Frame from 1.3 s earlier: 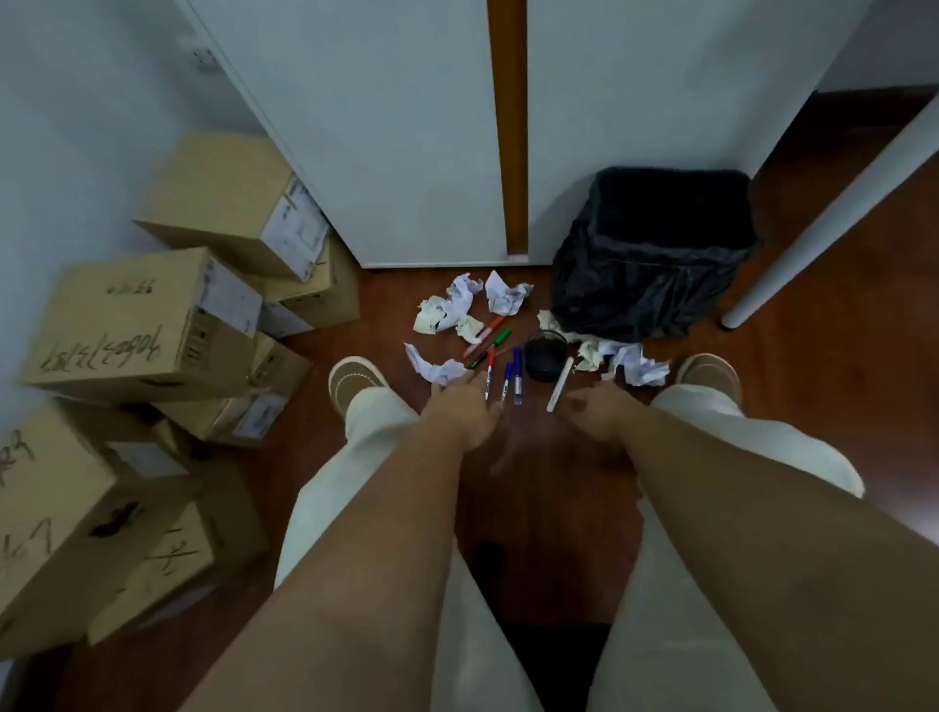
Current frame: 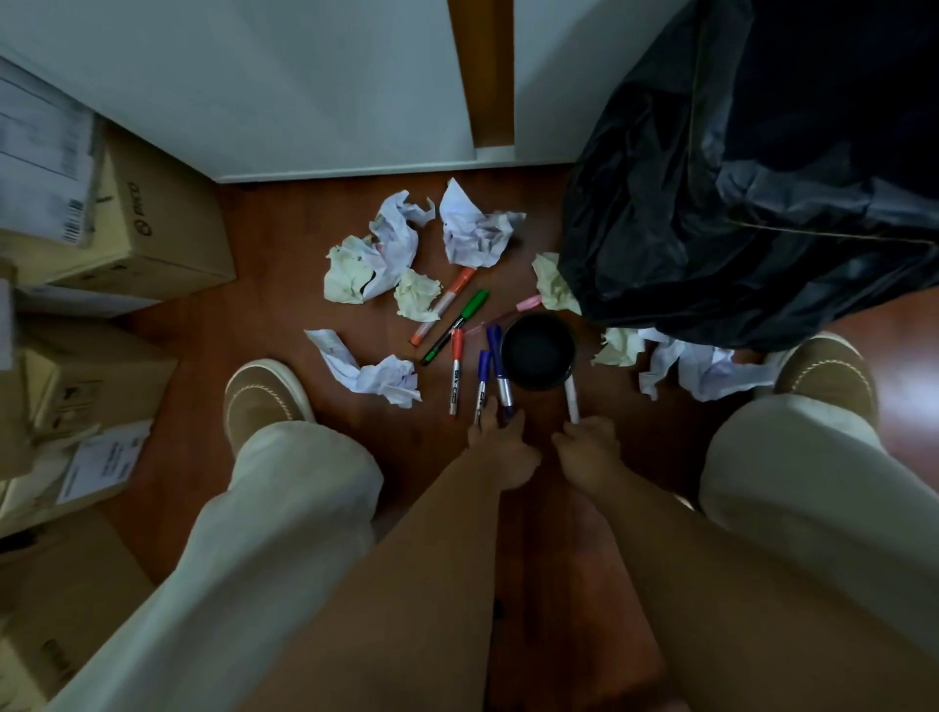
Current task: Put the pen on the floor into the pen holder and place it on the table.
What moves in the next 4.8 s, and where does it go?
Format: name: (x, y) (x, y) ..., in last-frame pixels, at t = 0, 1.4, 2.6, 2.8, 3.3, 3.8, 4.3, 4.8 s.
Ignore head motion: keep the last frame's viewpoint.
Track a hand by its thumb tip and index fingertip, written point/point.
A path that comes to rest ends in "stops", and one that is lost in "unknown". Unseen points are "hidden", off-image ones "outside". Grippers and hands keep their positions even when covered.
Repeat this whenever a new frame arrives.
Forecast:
thick blue marker: (500, 370) (508, 370) (524, 327) stops
white pen: (571, 399) (615, 384) (564, 341) stops
thin blue-capped pen: (481, 386) hidden (482, 368) (479, 394) (484, 398) (500, 408) (640, 350) (584, 344)
red-capped pen: (455, 370) (455, 370) (455, 370) (455, 370) (440, 364) (438, 354) (528, 323) (539, 370)
green marker: (455, 326) (455, 326) (455, 326) (455, 326) (455, 326) (455, 326) (455, 326) (472, 304)
left hand: (539, 455)/(521, 409) (538, 372)/(532, 350) (475, 385)/(475, 367) (463, 375)/(466, 353) (453, 377)/(447, 365) (434, 362)/(420, 316) (528, 332)/(543, 309) (457, 341)/(471, 315)
right hand: (555, 435)/(562, 432) (628, 392)/(627, 381) (562, 409)/(558, 404) (516, 409)/(514, 400) (477, 391)/(489, 369) (478, 413)/(492, 362) (626, 344)/(653, 332) (580, 407)/(607, 400)

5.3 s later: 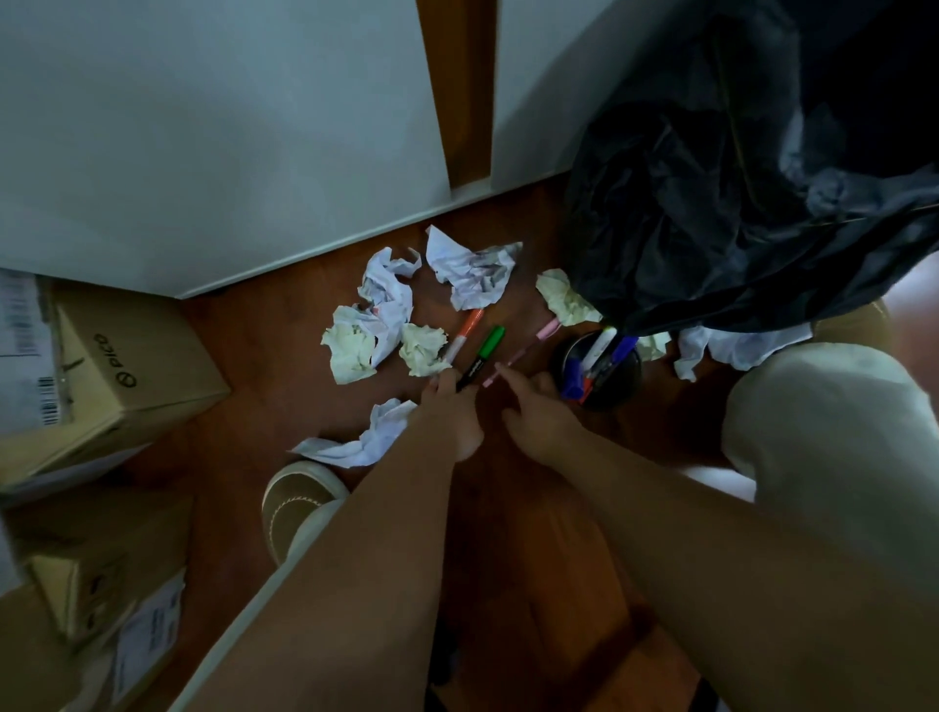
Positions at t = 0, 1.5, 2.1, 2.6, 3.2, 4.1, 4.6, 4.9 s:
black mesh pen holder: (600, 370) (600, 370) (603, 377) (627, 388) (842, 432) hidden hidden hidden
green marker: (480, 357) (578, 344) hidden hidden hidden hidden hidden hidden
pink pen: (522, 351) (637, 378) hidden hidden hidden hidden hidden hidden
orange marker: (461, 338) (461, 338) (480, 343) (502, 339) (694, 355) hidden hidden hidden
left hand: (471, 416)/(480, 379) (549, 364)/(567, 317) (492, 398)/(475, 359) (506, 370)/(492, 348) (937, 390)/(870, 362) unknown
right hand: (504, 406)/(498, 359) (645, 384)/(644, 353) (621, 381)/(616, 344) (643, 381)/(624, 362) (860, 392)/(829, 325) unknown

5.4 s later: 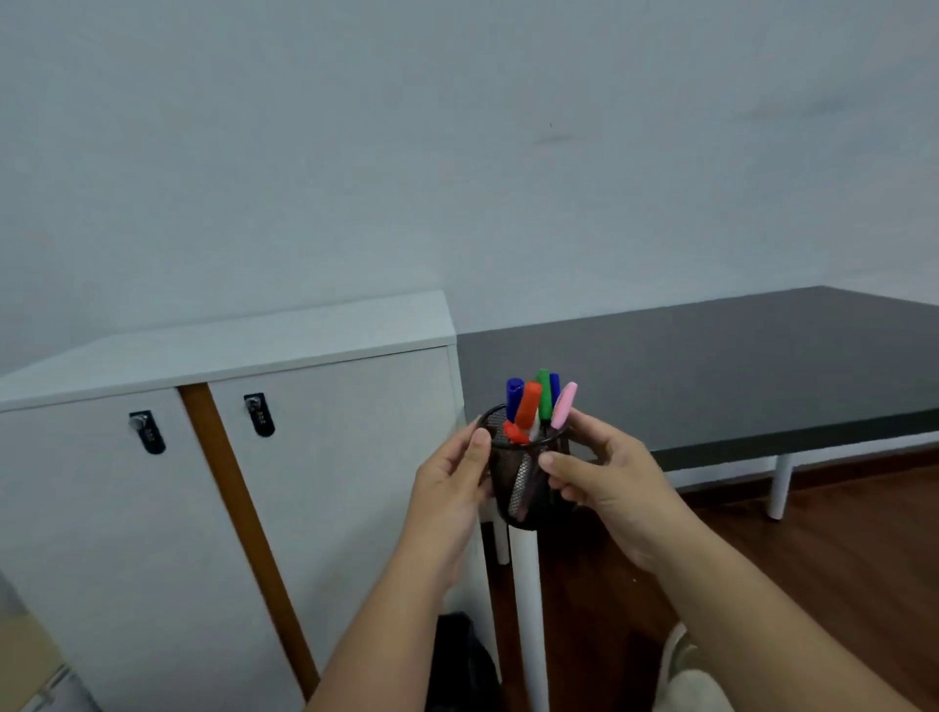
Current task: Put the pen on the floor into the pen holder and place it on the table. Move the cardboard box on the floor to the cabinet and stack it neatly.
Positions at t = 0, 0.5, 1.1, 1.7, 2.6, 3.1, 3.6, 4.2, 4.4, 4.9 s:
black mesh pen holder: (525, 470) (569, 390) (535, 342) (521, 321) (514, 311) stops
left hand: (491, 436)/(506, 425) (545, 357)/(545, 358) (524, 352)/(523, 339) (510, 345)/(508, 322) (508, 328)/(511, 314) (522, 364)/(519, 356) (489, 417)/(480, 401) (320, 606)/(331, 569) (235, 686)/(252, 642) outside
right hand: (541, 466)/(554, 403) (583, 377)/(588, 351) (546, 357)/(554, 331) (541, 337)/(535, 319) (529, 326)/(532, 310) (543, 351)/(538, 337) (526, 401)/(517, 398) (437, 512)/(441, 497) (395, 607)/(395, 575) outside

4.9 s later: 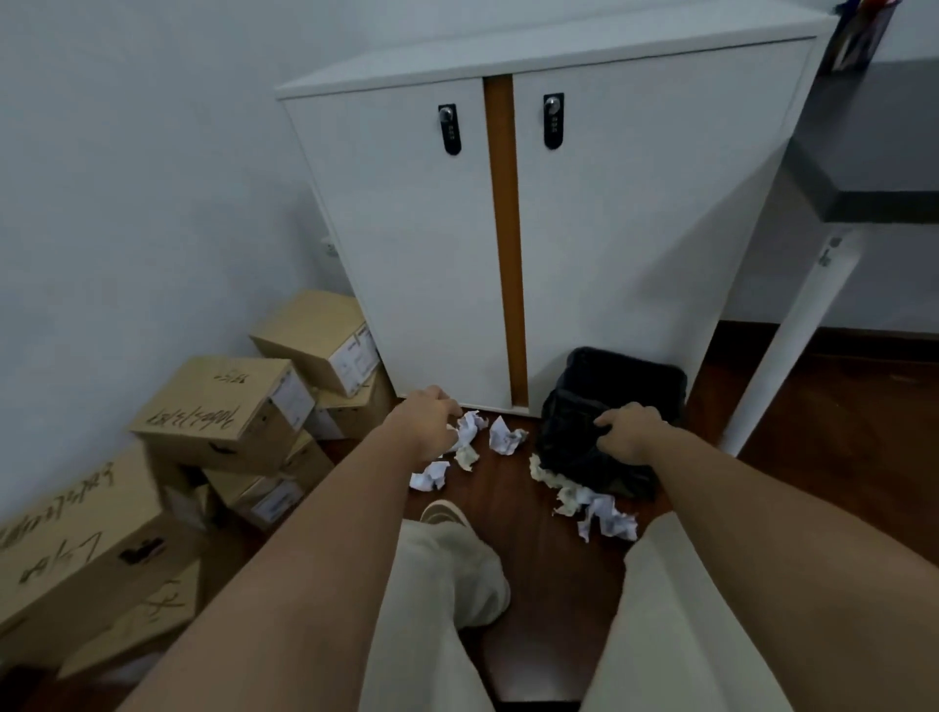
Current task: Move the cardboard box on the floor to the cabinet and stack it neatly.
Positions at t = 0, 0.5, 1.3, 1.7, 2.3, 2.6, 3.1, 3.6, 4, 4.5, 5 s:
cardboard box marked 48/57: (81, 551) (81, 551) (81, 551) (81, 551) (81, 551) (76, 544) (74, 555) (87, 562) (68, 533) (28, 367) (85, 35)
left hand: (454, 430)/(459, 410) (339, 479)/(339, 456) (93, 631)/(94, 614) (85, 642)/(85, 633) (25, 601)/(21, 616) (81, 545)/(59, 597) (86, 568)/(55, 597) (63, 600)/(24, 623) (62, 572)/outside outside (31, 144)/outside
right hand: (596, 442)/(597, 420) (455, 449)/(453, 433) (254, 531)/(254, 511) (216, 540)/(223, 524) (179, 504)/(187, 498) (175, 473)/(185, 465) (153, 465)/(171, 448) (127, 509)/(144, 490) (121, 506)/(133, 478) (92, 376)/(123, 349) (154, 106)/(181, 58)

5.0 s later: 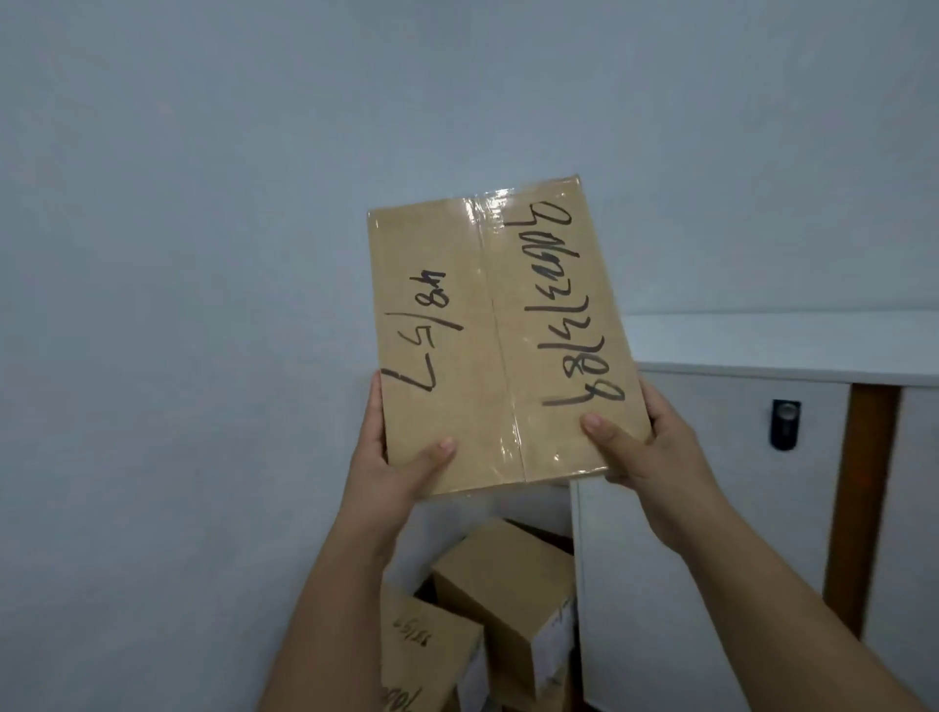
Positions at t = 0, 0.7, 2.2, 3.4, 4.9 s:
cardboard box marked 48/57: (503, 335) (729, 314) outside hidden hidden
left hand: (458, 445)/(386, 368) (651, 269)/(626, 250) outside (499, 372)/(479, 352) outside
right hand: (586, 418)/(604, 367) (790, 297)/(822, 237) outside (685, 322)/(686, 281) outside

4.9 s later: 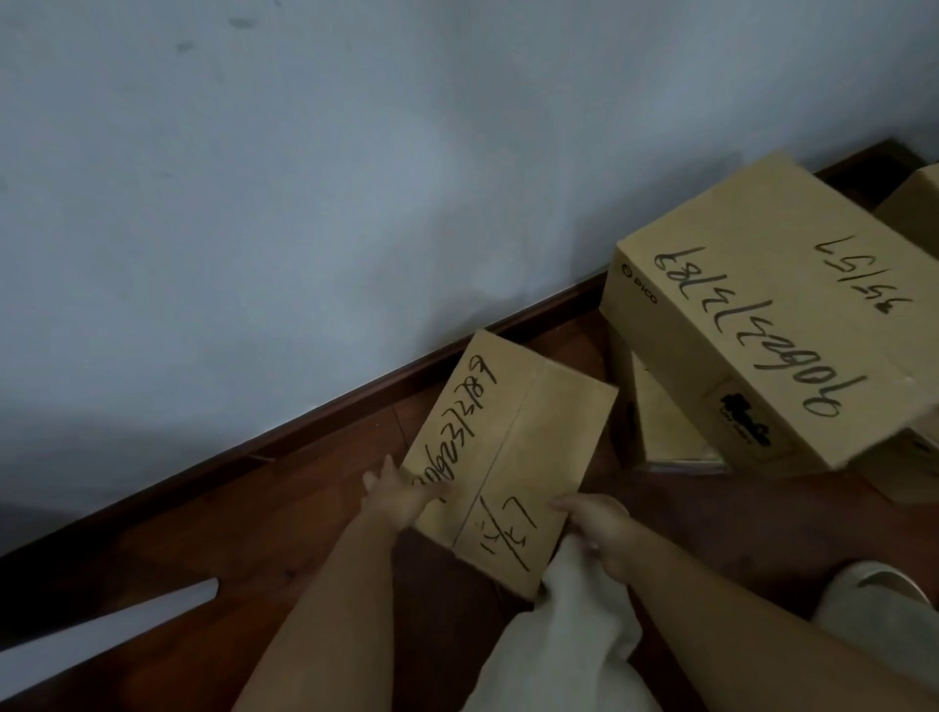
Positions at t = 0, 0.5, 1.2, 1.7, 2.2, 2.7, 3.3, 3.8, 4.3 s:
cardboard box marked 15/57: (506, 458) (435, 424) hidden hidden hidden hidden hidden hidden hidden
left hand: (459, 484)/(407, 464) (384, 498)/(340, 498) unknown
right hand: (547, 505)/(544, 506) (519, 471)/(530, 407) unknown

